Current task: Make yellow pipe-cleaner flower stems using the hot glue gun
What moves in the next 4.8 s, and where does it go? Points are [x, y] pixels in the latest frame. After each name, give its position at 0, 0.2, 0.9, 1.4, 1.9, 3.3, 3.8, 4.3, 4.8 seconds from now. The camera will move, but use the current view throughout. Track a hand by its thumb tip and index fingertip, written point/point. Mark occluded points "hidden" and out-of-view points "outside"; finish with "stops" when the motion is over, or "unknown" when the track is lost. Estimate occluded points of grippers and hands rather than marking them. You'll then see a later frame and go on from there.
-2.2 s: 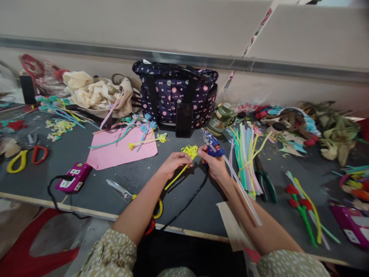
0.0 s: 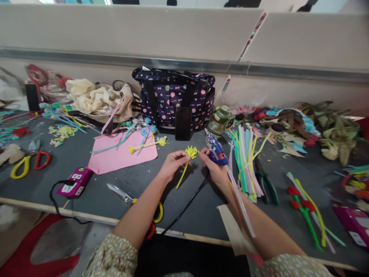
blue hot glue gun: [216, 149] [215, 151] [211, 153] [211, 152] [210, 152] [203, 159] stops
yellow pipe-cleaner flower stem: [185, 168] [182, 171] [180, 173] [180, 173] [180, 173] [180, 162] stops
left hand: [191, 158]/[190, 159] [191, 159]/[190, 161] [191, 162]/[191, 164] [191, 163]/[191, 164] [192, 163]/[192, 165] [182, 151]/[181, 151] [183, 152]/[183, 153] stops
right hand: [202, 154]/[206, 156] [201, 155]/[205, 156] [199, 156]/[200, 154] [199, 156]/[202, 155] [199, 157]/[202, 156] [193, 164]/[193, 165] [192, 164]/[192, 162] [191, 163]/[195, 167] [191, 164]/[196, 168]

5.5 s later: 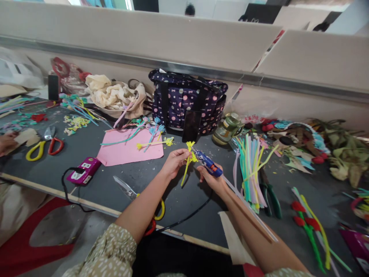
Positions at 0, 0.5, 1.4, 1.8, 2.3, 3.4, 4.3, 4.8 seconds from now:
blue hot glue gun: [209, 164] [209, 164] [208, 162] [213, 153] [202, 153] [213, 152] [220, 153] [220, 154]
yellow pipe-cleaner flower stem: [187, 163] [187, 163] [186, 160] [185, 161] [185, 163] [188, 167] [186, 174] [185, 174]
left hand: [191, 153]/[190, 155] [191, 153]/[190, 155] [189, 151]/[187, 152] [187, 150]/[186, 150] [188, 152]/[188, 152] [194, 157]/[192, 158] [199, 165]/[196, 166] [198, 165]/[196, 166]
right hand: [197, 168]/[201, 172] [197, 167]/[201, 172] [199, 165]/[202, 169] [206, 158]/[208, 159] [202, 161]/[203, 159] [202, 159]/[203, 159] [208, 157]/[211, 157] [208, 157]/[211, 157]

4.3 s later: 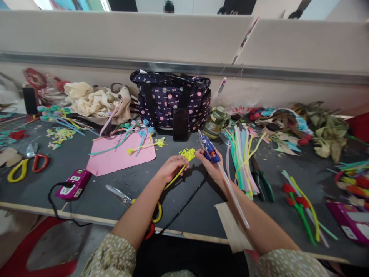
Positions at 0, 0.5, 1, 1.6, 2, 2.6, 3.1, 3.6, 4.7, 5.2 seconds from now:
blue hot glue gun: [209, 148] [209, 149] [207, 150] [207, 149] [208, 150] [209, 151] [213, 149] [208, 150] [199, 158] [199, 157]
yellow pipe-cleaner flower stem: [178, 173] [177, 174] [177, 174] [177, 174] [177, 174] [179, 173] [178, 163] [177, 160] [180, 162] [181, 164]
left hand: [190, 163]/[188, 164] [189, 163]/[188, 164] [190, 164]/[188, 165] [190, 163]/[188, 164] [190, 164]/[188, 165] [190, 162]/[188, 163] [182, 152]/[182, 151] stops
right hand: [198, 154]/[201, 153] [198, 154]/[201, 153] [198, 155]/[201, 155] [198, 155]/[202, 154] [197, 155]/[202, 154] [198, 154]/[200, 152] [201, 153]/[205, 154] [198, 155]/[200, 154] [190, 162]/[191, 165] [189, 162]/[192, 166]

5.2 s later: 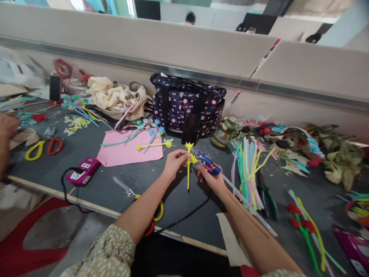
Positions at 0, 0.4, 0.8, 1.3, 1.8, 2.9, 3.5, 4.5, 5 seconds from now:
blue hot glue gun: [207, 162] [207, 163] [207, 163] [207, 163] [208, 163] [206, 162] [212, 154] [201, 154] [199, 155]
yellow pipe-cleaner flower stem: [189, 166] [189, 166] [189, 167] [189, 166] [189, 166] [187, 163] [182, 161] stops
right hand: [198, 165]/[199, 170] [198, 166]/[199, 169] [197, 167]/[199, 170] [197, 167]/[199, 171] [197, 167]/[200, 172] [196, 166]/[200, 171] [205, 160]/[206, 159] [197, 161]/[200, 159] [195, 161]/[198, 159]

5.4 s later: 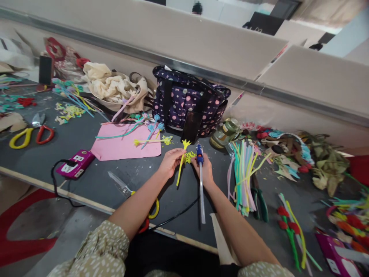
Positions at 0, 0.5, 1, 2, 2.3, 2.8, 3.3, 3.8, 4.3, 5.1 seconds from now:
blue hot glue gun: [199, 153] [201, 152] [203, 153] [207, 154] [208, 153] [208, 153] [224, 153] [221, 153] [219, 154] [217, 154]
yellow pipe-cleaner flower stem: [181, 162] [182, 163] [182, 164] [186, 167] [187, 168] [186, 169] [182, 171] [181, 174] stops
left hand: [186, 151]/[185, 152] [187, 152]/[186, 153] [188, 152]/[186, 153] [193, 158]/[191, 158] [194, 159]/[192, 159] [195, 160]/[192, 161] [194, 162]/[191, 163] [197, 165]/[194, 166] stops

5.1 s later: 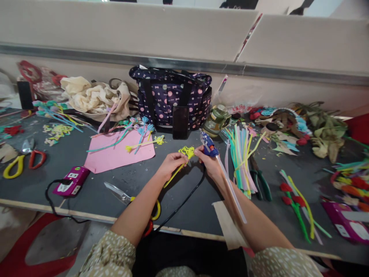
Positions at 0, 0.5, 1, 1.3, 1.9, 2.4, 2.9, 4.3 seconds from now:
blue hot glue gun: [208, 144] [209, 145] [208, 145] [210, 145] [209, 146] [201, 154] [198, 156] [198, 156]
yellow pipe-cleaner flower stem: [176, 172] [176, 172] [176, 172] [177, 171] [180, 164] [178, 160] [178, 161] [179, 163]
left hand: [190, 160]/[188, 161] [189, 161]/[188, 161] [189, 161]/[188, 161] [190, 160]/[188, 161] [185, 153]/[183, 153] [180, 150]/[178, 150] stops
right hand: [196, 150]/[199, 151] [197, 150]/[200, 151] [196, 151]/[199, 152] [197, 150]/[199, 150] [197, 150]/[198, 151] [192, 157]/[190, 159] [188, 159]/[190, 165] [186, 161]/[191, 165]

